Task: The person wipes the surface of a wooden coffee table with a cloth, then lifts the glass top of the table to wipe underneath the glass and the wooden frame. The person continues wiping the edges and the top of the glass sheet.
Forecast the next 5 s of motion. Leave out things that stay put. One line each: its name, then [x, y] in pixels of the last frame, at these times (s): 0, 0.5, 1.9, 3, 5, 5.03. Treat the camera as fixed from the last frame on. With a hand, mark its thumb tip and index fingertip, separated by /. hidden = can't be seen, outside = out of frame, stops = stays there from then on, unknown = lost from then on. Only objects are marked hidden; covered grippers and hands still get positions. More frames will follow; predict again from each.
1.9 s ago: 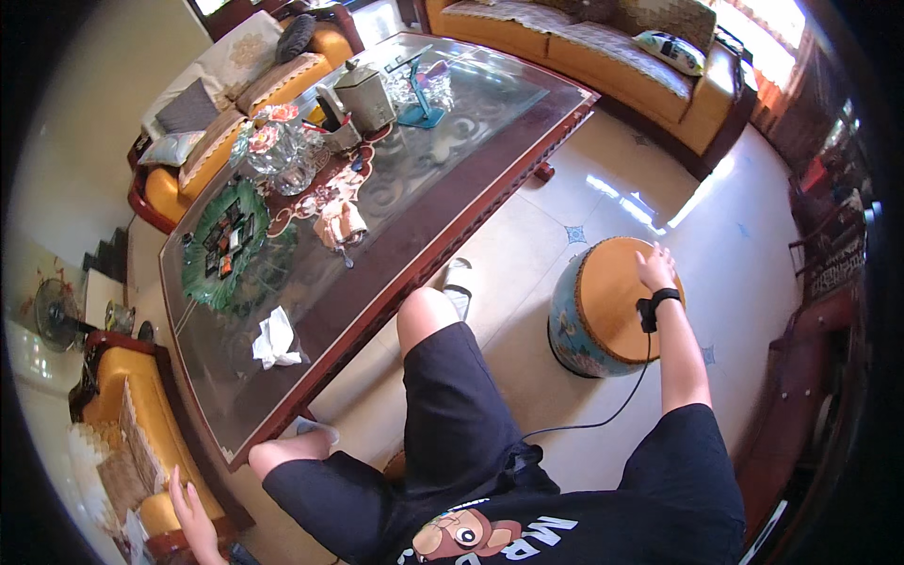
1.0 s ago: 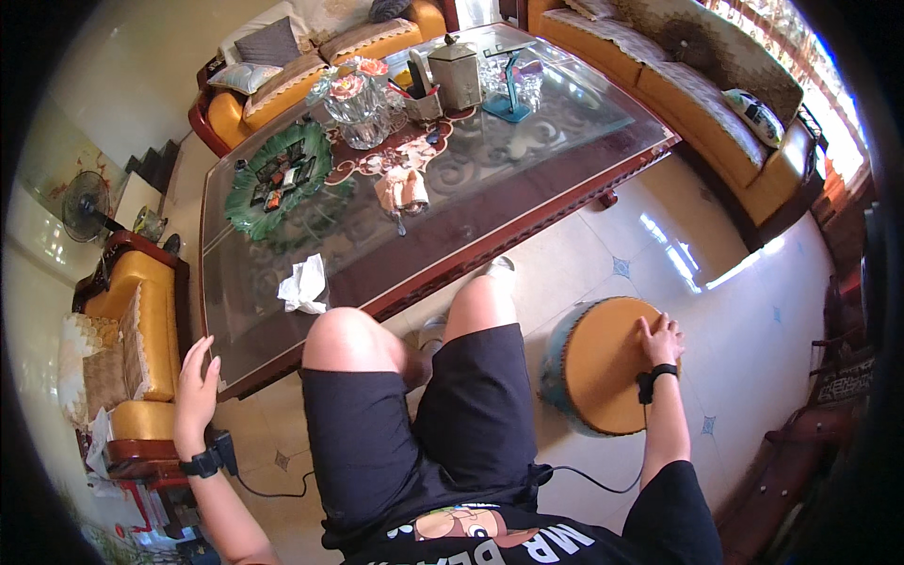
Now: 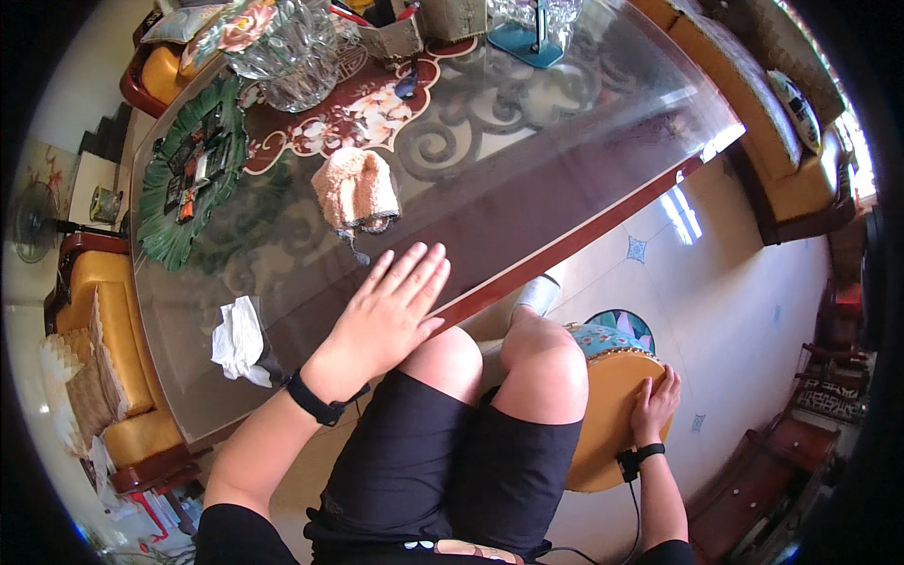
blue drum stool with tan top: [613, 403] [616, 403] [613, 402] [642, 397] [642, 312] [642, 312]
peach wiping cloth: [356, 191] [356, 191] [380, 279] [323, 316] [603, 240] [659, 214]
left hand: [437, 321]/[447, 263] [412, 312]/[417, 257] [382, 324]/[405, 277] [334, 372]/[328, 329] [349, 387]/[335, 356] [301, 428]/[292, 404]
right hand: [652, 380]/[670, 365] [656, 376]/[673, 361] [653, 374]/[671, 361] [634, 424]/[654, 408] [593, 243]/[560, 220] [618, 228]/[592, 207]

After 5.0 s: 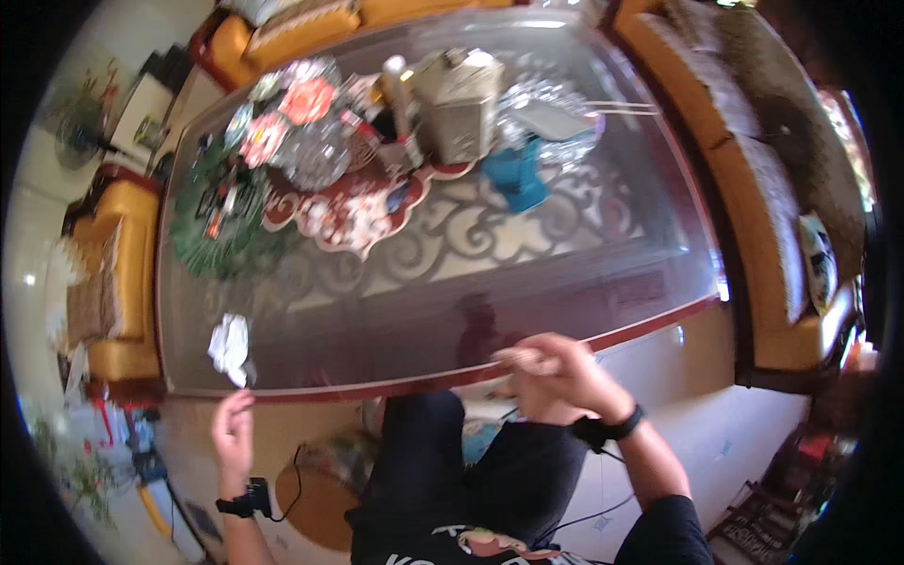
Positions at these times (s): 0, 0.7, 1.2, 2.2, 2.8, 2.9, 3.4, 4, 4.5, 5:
peach wiping cloth: [534, 381] [586, 437] [586, 452] [675, 391] [624, 371] [582, 349] [389, 312] [696, 274] [473, 295] [697, 239]
left hand: [254, 413]/[254, 396] [302, 499]/[318, 515] [299, 486]/[297, 497] [361, 564]/[353, 562] [344, 376]/[316, 337] [335, 360]/[304, 321] [333, 357]/[304, 319] [319, 354]/[295, 320] [310, 351]/[288, 318] [308, 358]/[287, 322]
right hand: [509, 372]/[496, 349] [593, 422]/[601, 407] [589, 441]/[599, 427] [676, 384]/[702, 357] [625, 363]/[637, 343] [579, 343]/[583, 322] [353, 348]/[336, 317] [672, 268]/[682, 244] [445, 335]/[430, 311] [670, 228]/[671, 210]

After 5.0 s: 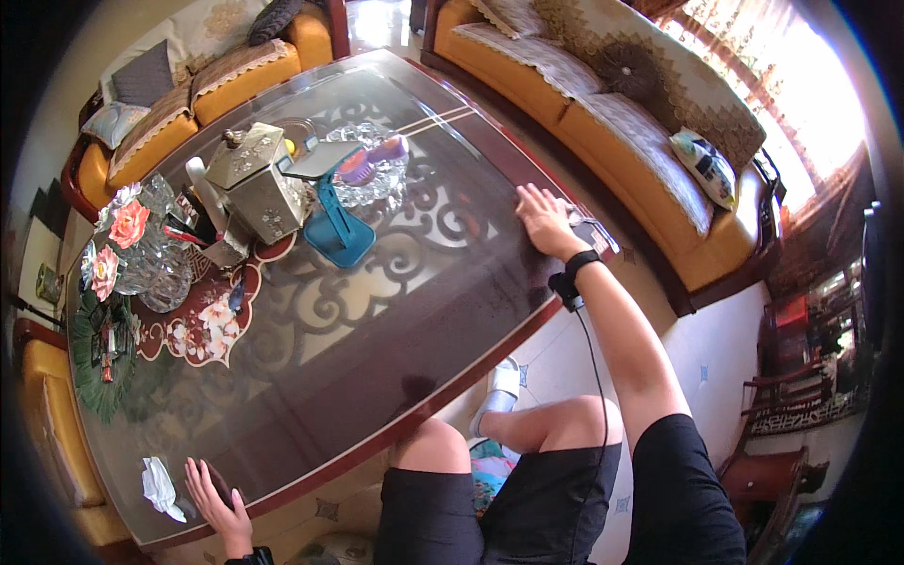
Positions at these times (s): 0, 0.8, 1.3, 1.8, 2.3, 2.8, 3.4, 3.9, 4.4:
peach wiping cloth: [554, 213] [486, 199] [542, 193] [464, 180] [480, 139] [492, 211] [388, 282] [201, 347] [276, 296]
left hand: [231, 492]/[197, 465] [230, 497]/[198, 471] [231, 495]/[198, 468] [230, 494]/[197, 468] [236, 499]/[201, 473] [240, 493]/[205, 467] [250, 483]/[213, 456] stops
right hand: [520, 218]/[514, 200] [477, 222]/[461, 193] [521, 202]/[514, 178] [443, 201]/[430, 177] [459, 144]/[455, 137] [484, 229]/[474, 217] [372, 303]/[362, 272] [207, 367]/[186, 345] [264, 313]/[260, 282]

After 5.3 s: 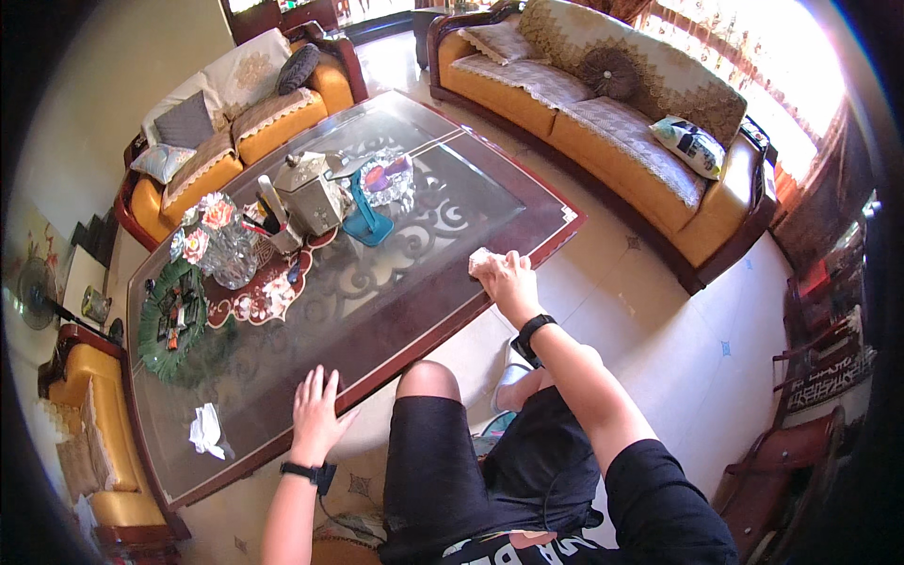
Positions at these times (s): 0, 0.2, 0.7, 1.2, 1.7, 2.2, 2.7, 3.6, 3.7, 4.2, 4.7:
peach wiping cloth: [487, 263] [497, 273] [510, 258] [368, 344] [378, 335] [540, 228] [440, 294] [485, 200] [464, 206] [412, 273] [497, 197]
transparent table cover sheet: [346, 282] [340, 288] [356, 299] [363, 281] [362, 276] [371, 283] [364, 287] [367, 287] [364, 286] [358, 288] [367, 286]
left hand: [353, 410]/[330, 374] [352, 396]/[339, 369] [296, 333]/[299, 346] [288, 331]/[280, 342] [294, 337]/[283, 350] [292, 343]/[282, 357] [288, 345]/[280, 360] [283, 353]/[275, 370] [281, 352]/[275, 369] [275, 344]/[275, 364] [275, 349]/[272, 370]
right hand: [488, 275]/[494, 266] [505, 265]/[507, 266] [522, 254]/[527, 239] [384, 355]/[369, 337] [393, 348]/[377, 337] [542, 225]/[537, 220] [456, 296]/[448, 276] [489, 202]/[485, 200] [469, 218]/[464, 210] [432, 287]/[417, 274] [505, 207]/[499, 201]

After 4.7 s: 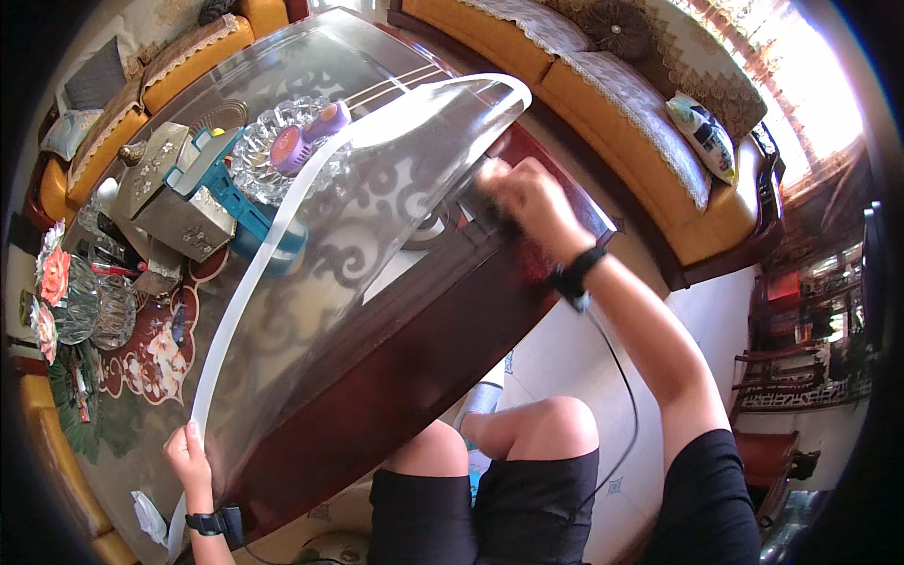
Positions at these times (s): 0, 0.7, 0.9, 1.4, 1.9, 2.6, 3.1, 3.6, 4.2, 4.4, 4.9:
peach wiping cloth: [493, 184] [405, 302] [513, 186] [417, 233] [510, 147] [571, 225] [568, 181] [529, 139] [573, 224] [553, 188] [509, 186]
transparent table cover sheet: [290, 311] [285, 313] [286, 308] [282, 307] [282, 308] [288, 305] [296, 297] [292, 308] [263, 324] [260, 330] [254, 352]
left hand: [188, 419]/[193, 443] [187, 423]/[192, 443] [188, 419]/[193, 440] [187, 419]/[192, 441] [184, 423]/[190, 444] [190, 420]/[196, 440] [190, 419]/[196, 437] [189, 425]/[194, 443] [197, 397]/[199, 411] stops
right hand: [504, 202]/[495, 191] [432, 289]/[417, 279] [518, 201]/[507, 193] [432, 246]/[419, 241] [503, 145]/[498, 135] [579, 231]/[571, 219] [575, 186]/[567, 180] [539, 147]/[535, 147] [576, 220]/[578, 221] [551, 177]/[567, 198] [515, 186]/[512, 180]

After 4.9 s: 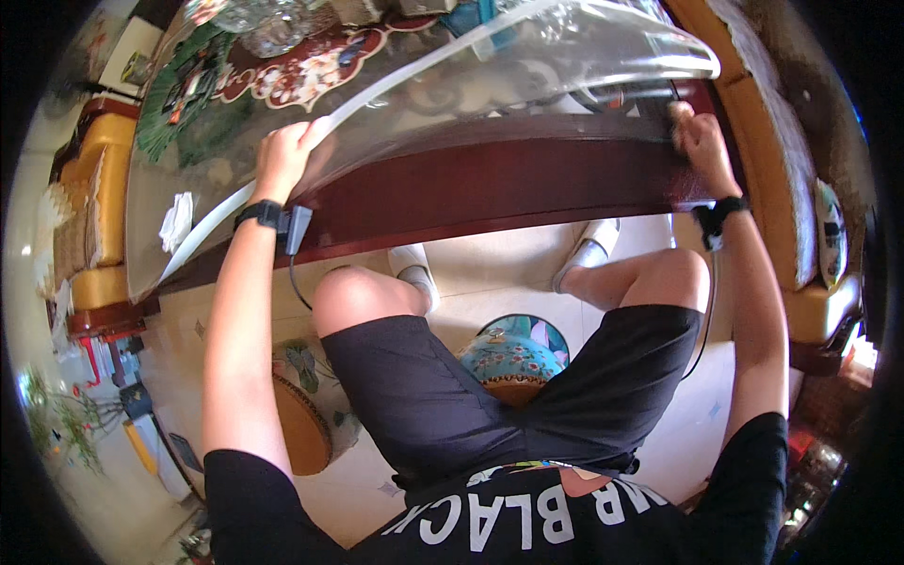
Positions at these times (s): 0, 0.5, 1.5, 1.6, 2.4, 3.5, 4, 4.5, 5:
peach wiping cloth: [681, 123] [673, 136] [520, 151] [577, 132] [520, 84] [697, 120] [691, 72] [687, 112] [686, 130]
transparent table cover sheet: [403, 110] [393, 99] [425, 89] [425, 85] [423, 87] [460, 80] [457, 85] [424, 96] [381, 110]
left hand: [324, 121]/[312, 132] [326, 124]/[314, 139] [327, 121]/[311, 134] [327, 119]/[310, 133] [320, 118]/[298, 139] [380, 101]/[352, 108] [366, 111]/[338, 119] [401, 105]/[365, 113] [380, 103]/[363, 89]
right hand: [686, 126]/[685, 121] [677, 142]/[668, 128] [534, 182]/[524, 147] [568, 165]/[561, 132] [525, 102]/[533, 80] [697, 128]/[693, 130] [687, 59]/[682, 53] [697, 127]/[687, 114] [696, 131]/[690, 109]

